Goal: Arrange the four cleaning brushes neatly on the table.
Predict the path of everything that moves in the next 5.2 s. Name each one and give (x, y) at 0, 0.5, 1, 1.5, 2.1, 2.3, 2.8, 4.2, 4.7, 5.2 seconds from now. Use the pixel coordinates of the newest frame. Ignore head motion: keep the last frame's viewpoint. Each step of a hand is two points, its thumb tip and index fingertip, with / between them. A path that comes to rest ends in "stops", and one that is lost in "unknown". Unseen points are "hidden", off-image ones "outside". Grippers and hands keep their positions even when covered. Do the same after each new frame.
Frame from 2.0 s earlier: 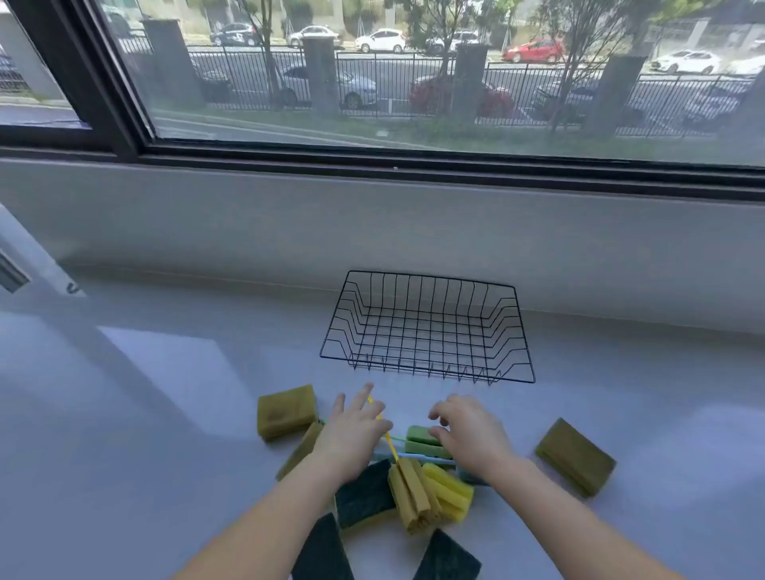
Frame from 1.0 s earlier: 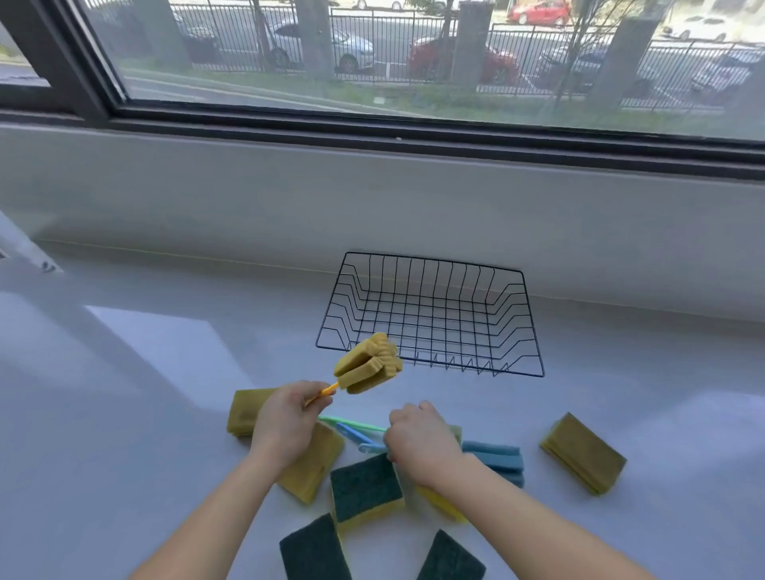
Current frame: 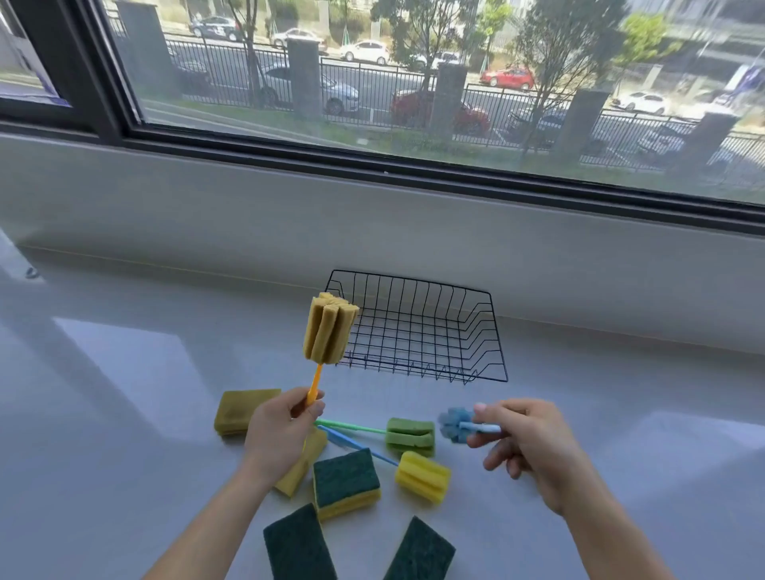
ochre sponge brush with orange handle: (320, 364) (205, 390) (99, 475) (125, 484) stops
blue sponge brush: (464, 426) (351, 346) (181, 435) (175, 462) stops
green sponge brush: (386, 433) (386, 433) (386, 433) (386, 433) (386, 433) (386, 433) (386, 434) (387, 379) (235, 390) (61, 497)
yellow sponge brush with blue handle: (398, 465) (398, 465) (398, 465) (398, 465) (398, 465) (398, 465) (399, 465) (476, 406) (367, 370) (201, 431)
left hand: (320, 402)/(325, 396) (229, 429)/(236, 422) (117, 511)/(117, 504) (125, 520)/(125, 509) (167, 486)/(167, 467) (242, 453)/(244, 434) (336, 424)/(349, 418) (359, 411)/(368, 399) (226, 436)/(233, 414) (69, 549)/(82, 532)
right hand: (475, 409)/(475, 427) (361, 410)/(364, 387) (202, 484)/(202, 474) (190, 517)/(192, 504) (235, 483)/(238, 476) (313, 457)/(313, 458) (407, 485)/(408, 510) (452, 409)/(450, 413) (360, 389)/(352, 393) (207, 450)/(201, 462)

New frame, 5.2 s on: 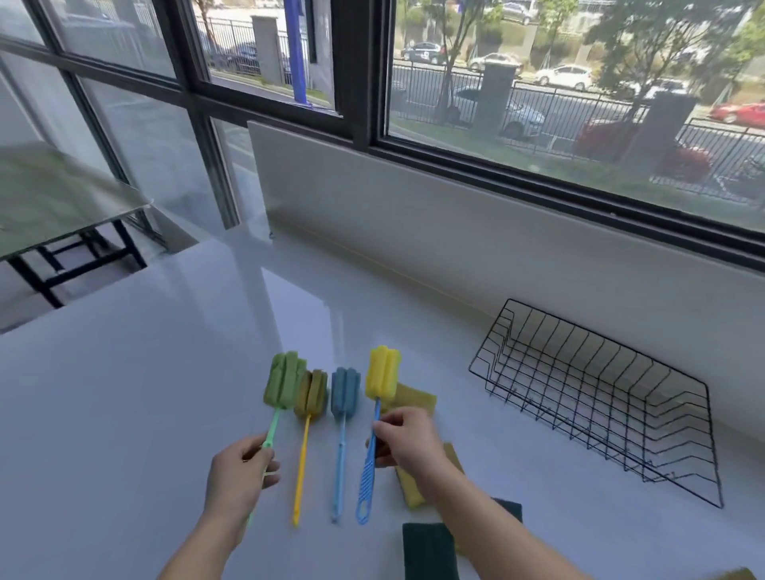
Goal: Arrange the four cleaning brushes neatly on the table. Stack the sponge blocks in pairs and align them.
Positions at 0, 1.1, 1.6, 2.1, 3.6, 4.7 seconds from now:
green sponge brush: (277, 414) (271, 417) (275, 421) (279, 424) (291, 425) (291, 425)
yellow and green sponge block: (429, 551) (429, 551) (429, 551) (429, 551) (451, 572) outside
left hand: (267, 455)/(278, 446) (268, 444)/(273, 441) (275, 452)/(278, 450) (278, 454)/(281, 448) outside/(442, 522) outside/(605, 575)
right hand: (378, 427)/(371, 435) (384, 433)/(380, 441) (374, 436)/(370, 445) (377, 445)/(372, 451) outside outside/(657, 546)

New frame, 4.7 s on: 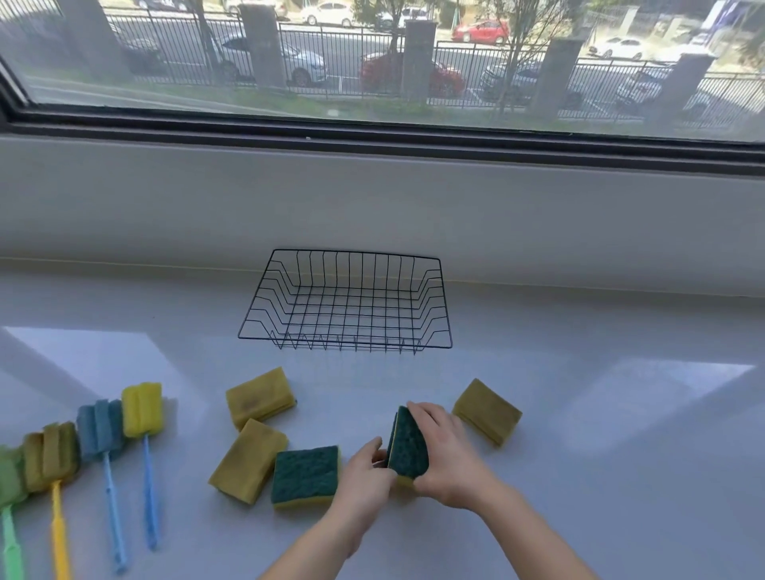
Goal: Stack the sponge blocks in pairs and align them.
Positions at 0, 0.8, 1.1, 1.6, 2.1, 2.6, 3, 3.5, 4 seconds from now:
yellow and green sponge block: (306, 476) (321, 478) (324, 476) (342, 442) (331, 448) (336, 463) (324, 482) (327, 487) (344, 476)
yellow and green sponge block: (392, 464) (408, 456) (408, 456) (408, 456) (408, 456) (408, 456) (408, 456) (408, 456) (403, 452)
yellow and green sponge block: (409, 445) (416, 443) (418, 429) (421, 423) stops
yellow and green sponge block: (486, 411) (486, 411) (486, 411) (486, 411) (495, 407) (424, 381) (336, 452) (329, 456) (340, 444)
left hand: (387, 485)/(388, 444) (330, 496)/(341, 432) (330, 493)/(341, 435) (353, 433)/(332, 397) (333, 418)/(315, 418) (338, 441)/(312, 422) (303, 439)/(317, 440) (325, 459)/(307, 435) (335, 442)/(311, 419)
right hand: (414, 474)/(410, 401) (398, 490)/(445, 403) (405, 465)/(428, 387) (478, 453)/(467, 382) (495, 421)/(509, 403) (442, 396)/(430, 381) (360, 459)/(326, 468) (331, 483)/(343, 454) (423, 428)/(430, 406)

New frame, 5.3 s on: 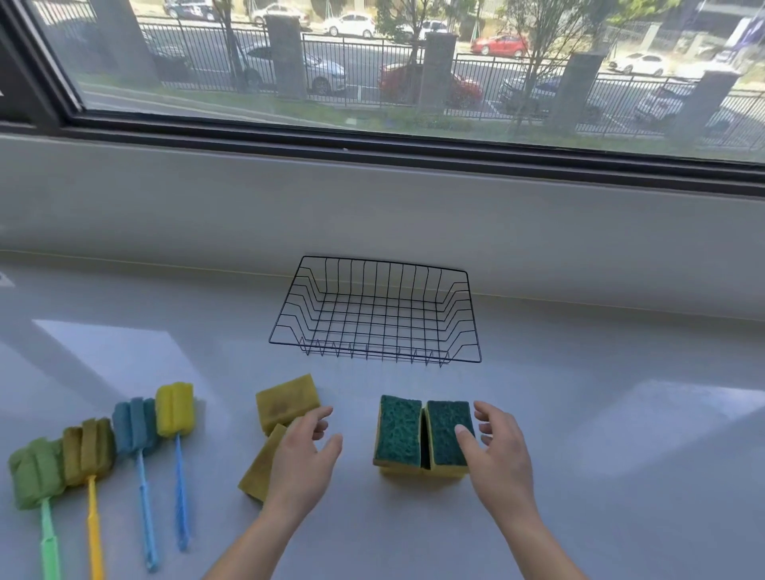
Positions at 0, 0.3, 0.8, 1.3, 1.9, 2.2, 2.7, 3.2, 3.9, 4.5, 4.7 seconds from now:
yellow and green sponge block: (287, 401) (287, 401) (286, 403) (292, 383) (273, 454) (271, 454) (292, 449) (354, 432) (358, 431) stops
yellow and green sponge block: (263, 466) (283, 453) (272, 465) (261, 472) (256, 482) (261, 485) (288, 481) (351, 462) (354, 465) stops
yellow and green sponge block: (400, 466) (400, 466) (400, 466) (400, 466) (400, 466) (400, 466) (400, 466) (392, 461) (388, 462) (385, 466) (385, 467)
yellow and green sponge block: (446, 471) (439, 467) (427, 460) stops
left hand: (337, 435)/(333, 410) (300, 461)/(285, 436) (269, 474)/(266, 444) (242, 475)/(234, 453) (229, 470)/(244, 456) (237, 466)/(251, 458) (287, 459)/(275, 446) (346, 433)/(337, 421) (359, 481)/(357, 383) (357, 468)/(364, 399) (358, 465)/(365, 402)
right hand: (459, 428)/(471, 406) (403, 427)/(406, 402) (302, 417)/(291, 385) (298, 395)/(302, 378) (278, 440)/(287, 436) (260, 465)/(282, 440) (282, 467)/(305, 426) (388, 460)/(394, 401) (383, 472)/(384, 377) (390, 472)/(383, 403) (389, 470)/(381, 401)

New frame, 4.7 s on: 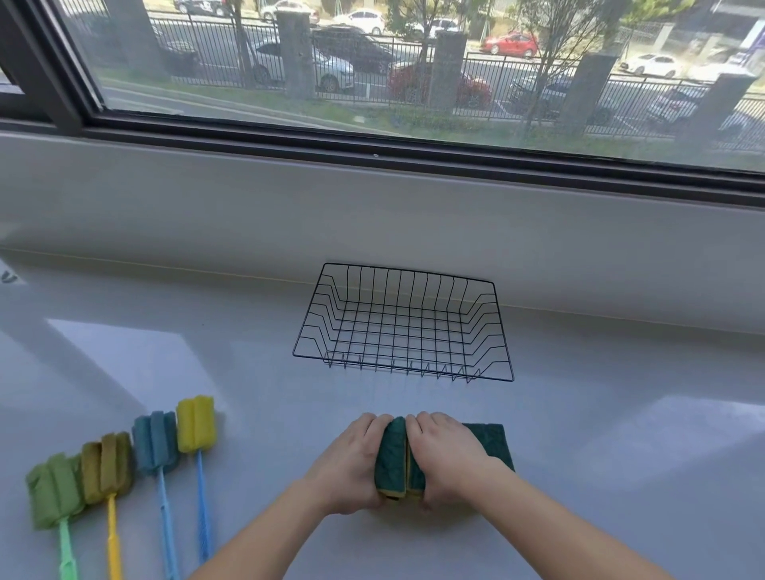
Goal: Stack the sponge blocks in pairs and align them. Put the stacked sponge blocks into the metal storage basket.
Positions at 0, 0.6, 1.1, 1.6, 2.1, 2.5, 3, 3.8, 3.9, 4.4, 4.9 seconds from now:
yellow and green sponge block: (391, 456) (346, 450) (344, 423) (347, 366) (352, 312) (362, 303) (362, 305) (355, 298) (355, 298) (348, 299) (348, 298)
yellow and green sponge block: (391, 491) (352, 490) (353, 466) (355, 406) (354, 349) (361, 333) (359, 334) (356, 326) stops
yellow and green sponge block: (416, 491) (398, 484) (399, 472) (395, 408) (398, 341) (398, 318) (386, 313) (381, 310) (380, 311) (377, 316) (380, 319)
yellow and green sponge block: (417, 458) (403, 451) (406, 431) (404, 378) (406, 327) (403, 310) (390, 304) (386, 294) (386, 295) stops
left hand: (390, 491)/(395, 422) (359, 492)/(345, 412) (350, 469)/(341, 383) (356, 404)/(343, 328) (361, 339)/(349, 281) (364, 325)/(362, 276) (362, 322)/(364, 279) (355, 316)/(352, 273) (355, 314)/(356, 281) (346, 319)/(346, 283) (346, 316)/(345, 278)
right hand: (422, 496)/(411, 421) (408, 470)/(396, 424) (405, 459)/(395, 397) (400, 405)/(397, 349) (400, 348)/(399, 297) (400, 329)/(399, 289) (385, 320)/(388, 289) (375, 317)/(395, 274) (374, 315)/(390, 276) (369, 323)/(385, 279) (374, 322)/(396, 280)

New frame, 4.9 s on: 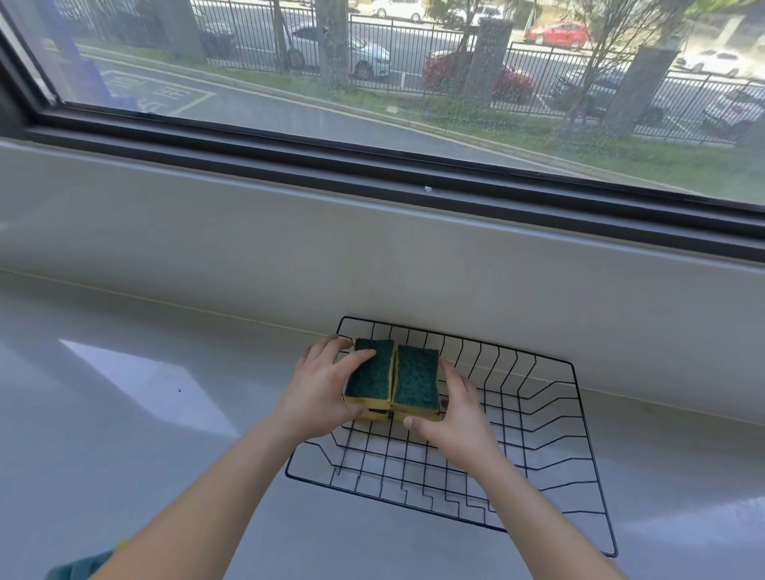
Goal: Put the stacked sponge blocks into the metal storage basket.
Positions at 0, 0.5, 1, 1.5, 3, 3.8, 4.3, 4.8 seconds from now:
yellow and green sponge block: outside outside outside outside (490, 488) (459, 427) stops
yellow and green sponge block: outside outside outside outside (514, 460) (482, 398) (481, 398) (491, 408)
left hand: (366, 405)/(368, 347) (356, 410)/(366, 357) (389, 506)/(401, 439) outside (517, 485)/(490, 448) (486, 443)/(458, 404) (464, 457)/(455, 422) (434, 478)/(422, 433)
right hand: (406, 419)/(438, 354) (442, 429)/(454, 378) (499, 523)/(510, 458) outside (522, 469)/(528, 464) (495, 398)/(498, 403) (496, 411)/(511, 400) (492, 450)/(509, 417)

